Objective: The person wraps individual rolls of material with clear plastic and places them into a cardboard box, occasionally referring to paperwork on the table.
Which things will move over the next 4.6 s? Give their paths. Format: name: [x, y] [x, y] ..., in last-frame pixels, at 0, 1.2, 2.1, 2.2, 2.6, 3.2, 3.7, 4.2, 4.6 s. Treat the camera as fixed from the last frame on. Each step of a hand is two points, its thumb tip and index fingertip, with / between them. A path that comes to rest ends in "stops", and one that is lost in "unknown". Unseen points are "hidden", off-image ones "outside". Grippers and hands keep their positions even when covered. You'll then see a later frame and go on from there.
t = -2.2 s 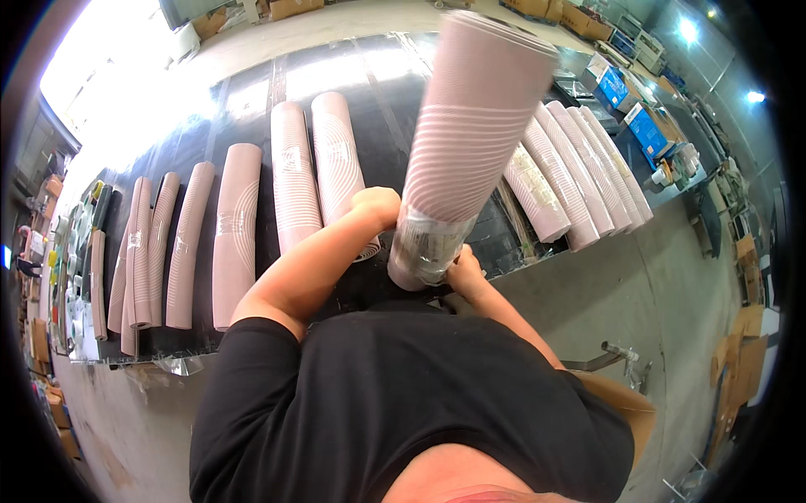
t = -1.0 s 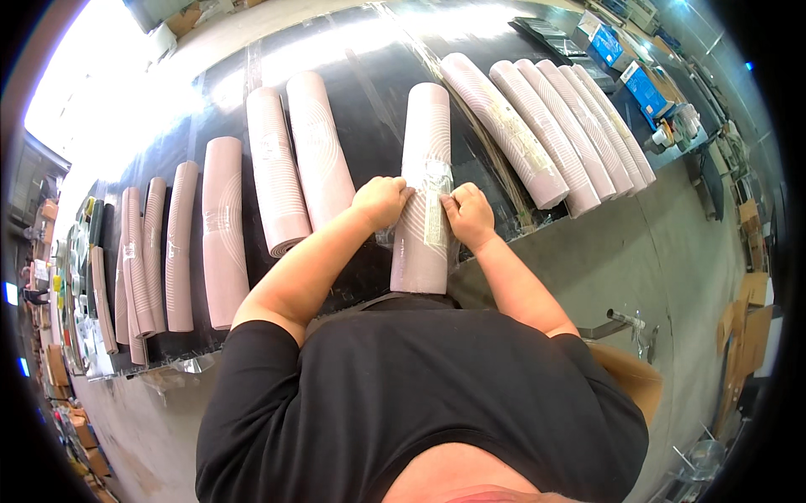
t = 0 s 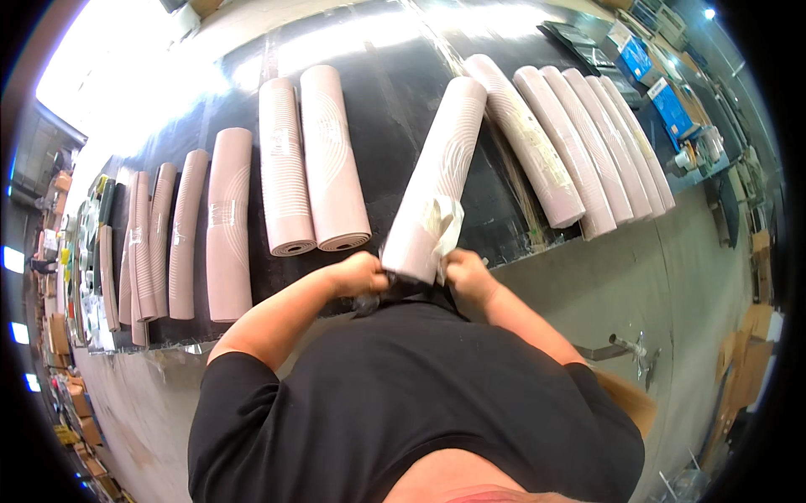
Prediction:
pink rolled mat: [436, 176] [427, 154] stops
clear plastic wrapper: [435, 249] [167, 392] hidden hidden hidden hidden hidden hidden hidden
printed paper sheet: hidden [107, 322] [107, 322] [107, 322] [107, 321] [106, 326] [108, 340] stops
left hand: [380, 279]/[377, 282] [165, 396]/[167, 387] [128, 348]/[131, 346] [120, 345]/[124, 343] [106, 363]/[105, 365] [92, 328]/[89, 320] [100, 332]/[100, 327] [105, 335]/[105, 330] [108, 338]/[107, 330]
right hand: [448, 265]/[437, 261] [160, 414]/[164, 412] [117, 313]/[121, 303] [118, 307]/[124, 299] [117, 306]/[123, 299] [118, 327]/[121, 322] [118, 341]/[119, 338] stops

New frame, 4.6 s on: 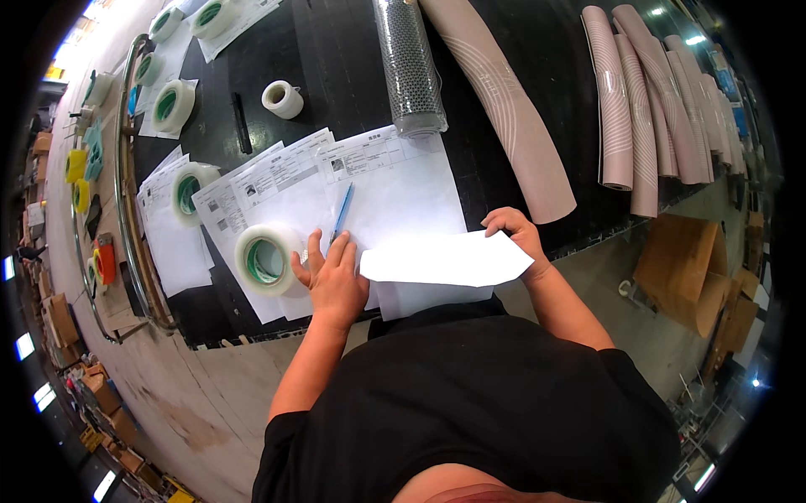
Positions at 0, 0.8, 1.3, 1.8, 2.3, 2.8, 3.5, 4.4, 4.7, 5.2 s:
pink rolled mat: hidden hidden hidden hidden hidden [730, 132] [730, 132] [723, 123] [734, 152] [764, 168]
clear plastic wrapper: hidden hidden hidden hidden hidden hidden [758, 168] [734, 132] [747, 161] hidden
printed paper sheet: [441, 262] [436, 268] [410, 227] [389, 231] [419, 251] [419, 251] hidden hidden hidden hidden
blue pen: [341, 213] [341, 213] [328, 227] [343, 228] [364, 234] [364, 234] hidden hidden hidden hidden
left hand: [356, 269]/[353, 249] [356, 268]/[353, 247] [322, 248]/[317, 232] [340, 257]/[332, 251] [367, 269]/[346, 250] [662, 221]/[672, 204] [719, 127]/[723, 118] [732, 179]/[736, 171] [721, 157]/[721, 155] unknown
right hand: [485, 245]/[489, 236] [481, 243]/[485, 237] [465, 206]/[474, 187] [435, 209]/[432, 196] [538, 253]/[541, 241] [674, 272]/[678, 264] [727, 205]/[730, 201] [721, 142]/[723, 135] [735, 168]/[726, 159] [756, 184]/[761, 167]

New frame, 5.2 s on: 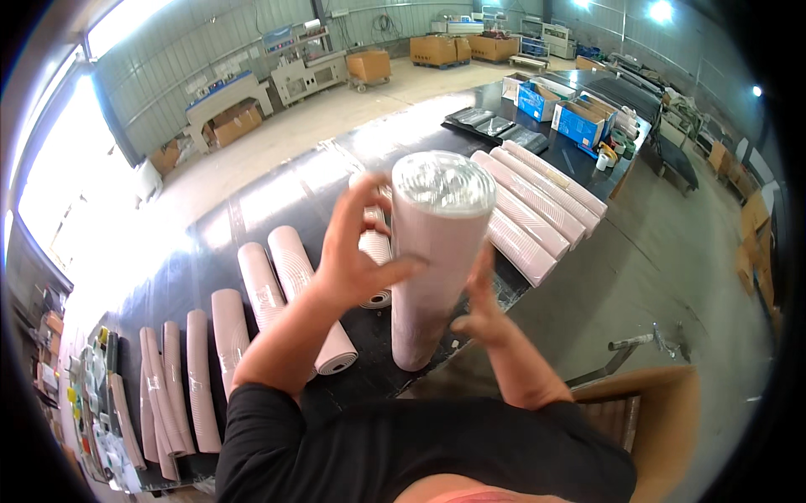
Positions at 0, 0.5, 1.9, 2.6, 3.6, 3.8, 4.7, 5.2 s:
pink rolled mat: [431, 258] [396, 309] [387, 322] [340, 402] [321, 397] [327, 390] [303, 415] [305, 404]
clear plastic wrapper: [433, 245] [415, 323] [376, 312] [356, 386] [338, 381] [340, 379] [317, 407] [317, 397]
left hand: [417, 270]/[378, 178] [384, 386]/[390, 285] [356, 357]/[336, 290] [375, 353]/[367, 294] unknown
right hand: [441, 332]/[479, 239] [426, 380]/[442, 279] [419, 286]/[371, 281] unknown

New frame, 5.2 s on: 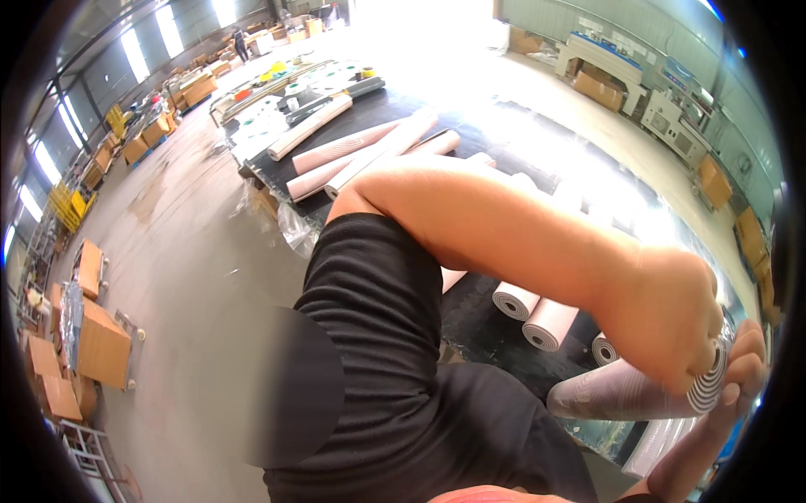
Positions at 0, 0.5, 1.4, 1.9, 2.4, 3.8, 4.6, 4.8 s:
pink rolled mat: [630, 392] [582, 358] [512, 309] [520, 292] [570, 294] [551, 377] [567, 362] [566, 356]
clear plastic wrapper: [630, 395] [595, 389] [567, 383] [581, 368] [580, 392] [525, 410] stops
left hand: [659, 375]/[664, 363] [651, 367]/[656, 357] [608, 115]/[616, 124] [574, 144]/[570, 148] [616, 179]/[609, 179] [540, 370]/[542, 369] [463, 409]/[467, 407] [465, 415]/[469, 410]

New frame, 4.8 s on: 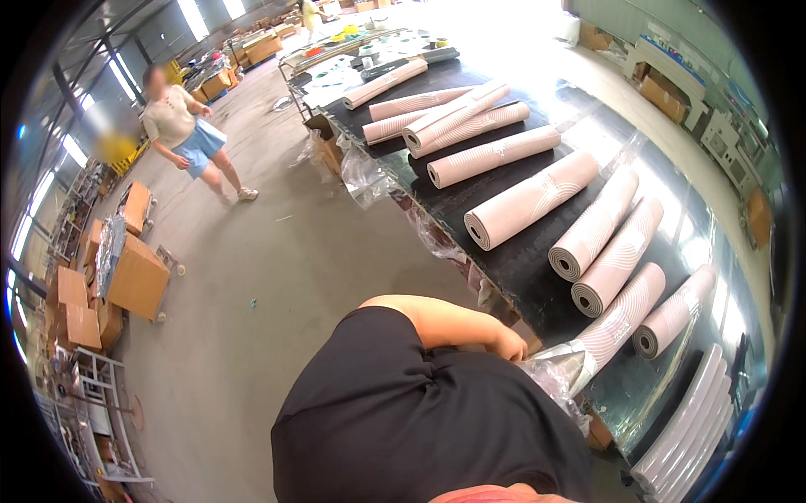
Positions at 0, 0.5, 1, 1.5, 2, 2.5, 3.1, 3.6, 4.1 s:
pink rolled mat: [604, 333] [615, 329] [616, 311] [591, 331] [661, 321] stops
clear plastic wrapper: [557, 377] [542, 381] [544, 386] [497, 390] [455, 379] [471, 445] [589, 489] [619, 466] [679, 489]
left hand: [503, 371]/[508, 368] [500, 394]/[509, 394] [556, 388]/[562, 387] [519, 390]/[535, 390] [491, 378]/[492, 385] [477, 398]/[482, 407] [585, 372]/[588, 377] [591, 404]/[598, 403] [667, 428]/[704, 409]
right hand: [540, 422]/[540, 420] [524, 418]/[523, 415] [541, 411]/[538, 415] [493, 402]/[494, 409] [477, 367]/[538, 356] [493, 455]/[501, 461] [620, 479]/[626, 492] [640, 462]/[644, 483] [659, 445]/[703, 452]

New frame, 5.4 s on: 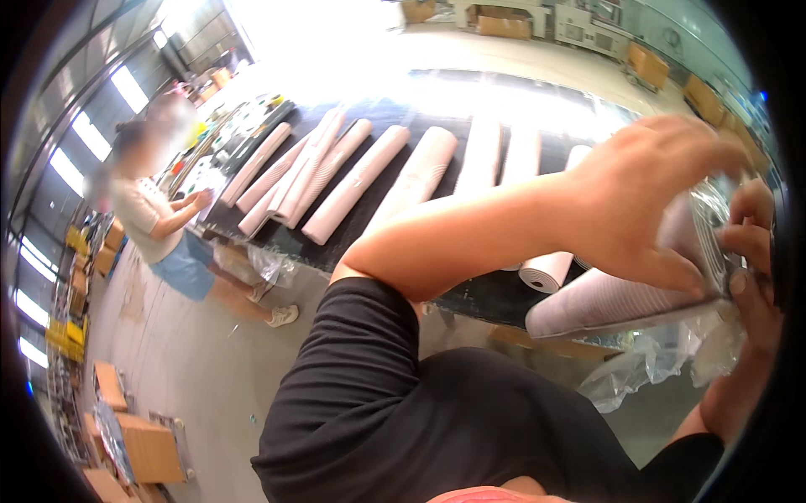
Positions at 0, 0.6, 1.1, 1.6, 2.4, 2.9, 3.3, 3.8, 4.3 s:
pink rolled mat: [617, 296] [603, 293] [615, 285] [617, 290] [560, 227] [566, 237] [591, 225] [617, 221] [616, 268]
clear plastic wrapper: [661, 358] [658, 370] [655, 379] [664, 372] [664, 261] [659, 289] [639, 339] [570, 357] [547, 360]
clear plastic wrapper: [630, 299] [612, 297] [623, 290] [625, 296] [556, 233] [562, 243] [585, 238] [566, 286] [578, 299]
left hand: [685, 290]/[727, 162] [691, 297]/[718, 254] [705, 261]/[712, 234] [672, 271]/[668, 234] [597, 117]/[616, 98] [616, 84]/[619, 59] [613, 164]/[598, 150] [512, 324]/[510, 321] [545, 345]/[541, 336]

